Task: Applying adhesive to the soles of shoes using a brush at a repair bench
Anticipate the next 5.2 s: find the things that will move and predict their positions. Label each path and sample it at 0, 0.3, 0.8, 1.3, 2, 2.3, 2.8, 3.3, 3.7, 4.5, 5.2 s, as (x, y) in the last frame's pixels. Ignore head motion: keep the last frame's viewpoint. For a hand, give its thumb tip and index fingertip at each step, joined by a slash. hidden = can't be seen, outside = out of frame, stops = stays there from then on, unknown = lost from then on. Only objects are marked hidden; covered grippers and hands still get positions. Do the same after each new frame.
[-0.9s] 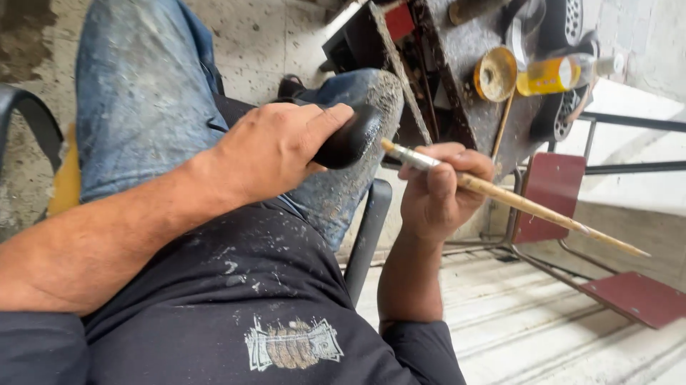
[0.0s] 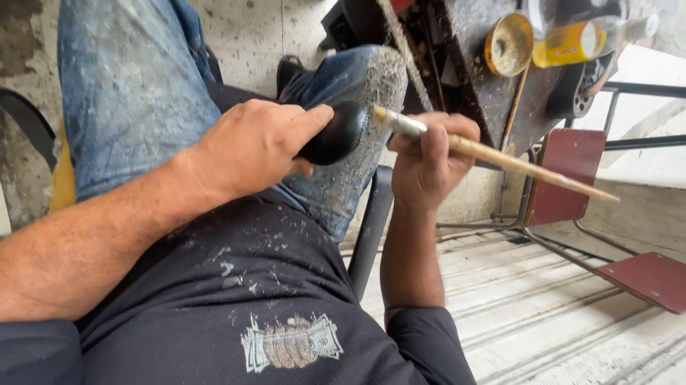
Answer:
black shoe with white sole: (330, 134) (329, 118) (337, 139) (321, 131) (305, 128) outside outside outside stops
long wooden brush: (496, 157) (544, 154) (557, 130) (477, 186) (498, 89) (456, 95) (355, 92) (446, 101) outside (223, 53) (224, 52)
crusty dark glue bottle with narrow neck: outside outside outside outside outside outside outside outside outside outside (536, 86)
left hand: (305, 168)/(334, 102) (330, 165)/(343, 104) (338, 146)/(366, 119) (317, 106)/(340, 108) (277, 131)/(303, 109) outside outside unknown
right hand: (438, 128)/(444, 126) (423, 139)/(443, 136) (431, 109)/(453, 120) (343, 191)/(363, 194) (411, 99)/(419, 92) (362, 107)/(372, 106) (339, 87)/(354, 90) (362, 70)/(366, 77) (315, 53)/(324, 37) outside (544, 109)/(550, 78)

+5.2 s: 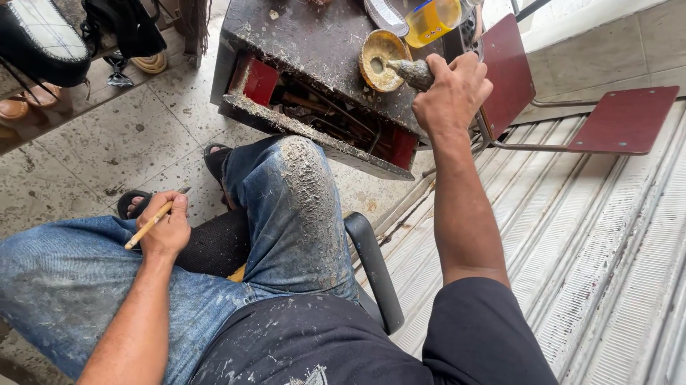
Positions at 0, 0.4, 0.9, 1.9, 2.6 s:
long wooden brush: (155, 219) (154, 218) (152, 219) (157, 222) (125, 245)
crusty dark glue bottle with narrow neck: (422, 74) (417, 64) (416, 58) (388, 20) (278, 22)
left hand: (180, 197)/(179, 199) (179, 197)/(178, 198) (179, 196)/(177, 197) (178, 193)/(176, 196) (151, 195)/(160, 199)
right hand: (441, 92)/(430, 64) (435, 78)/(422, 53) (429, 76)/(423, 53) (355, 39)/(382, 16) (275, 106)/(292, 75)

